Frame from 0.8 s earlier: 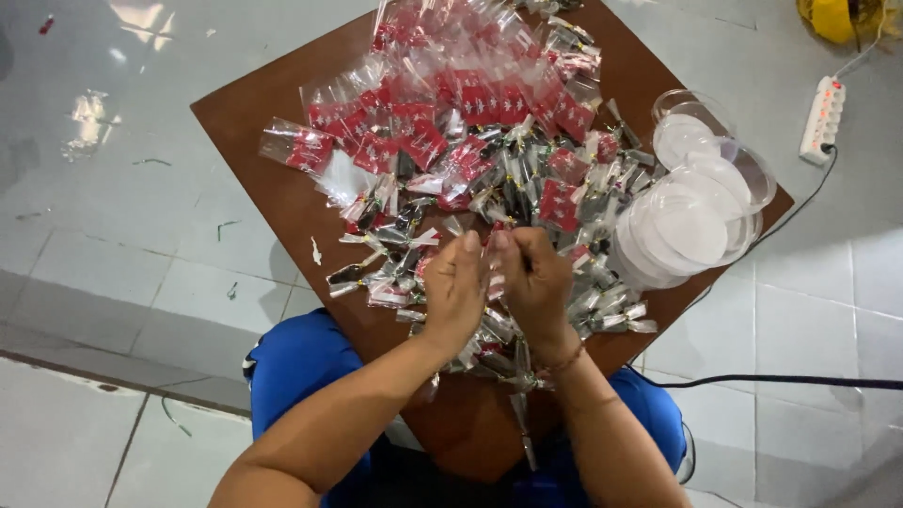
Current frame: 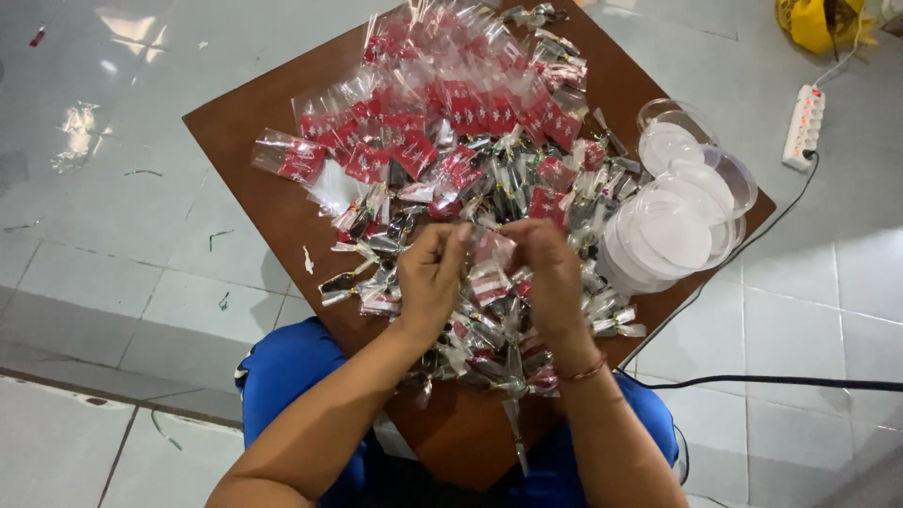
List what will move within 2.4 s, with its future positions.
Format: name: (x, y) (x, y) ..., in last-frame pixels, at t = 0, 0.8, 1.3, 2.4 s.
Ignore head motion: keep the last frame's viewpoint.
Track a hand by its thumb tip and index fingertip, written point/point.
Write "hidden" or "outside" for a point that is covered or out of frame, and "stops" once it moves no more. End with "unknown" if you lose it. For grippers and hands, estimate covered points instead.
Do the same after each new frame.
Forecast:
left hand: (470, 226)/(476, 238) (476, 248)/(484, 286) (499, 250)/(509, 245) (498, 243)/(511, 241)
right hand: (542, 228)/(505, 236) (494, 243)/(496, 254) (529, 233)/(522, 241) (524, 230)/(543, 202)

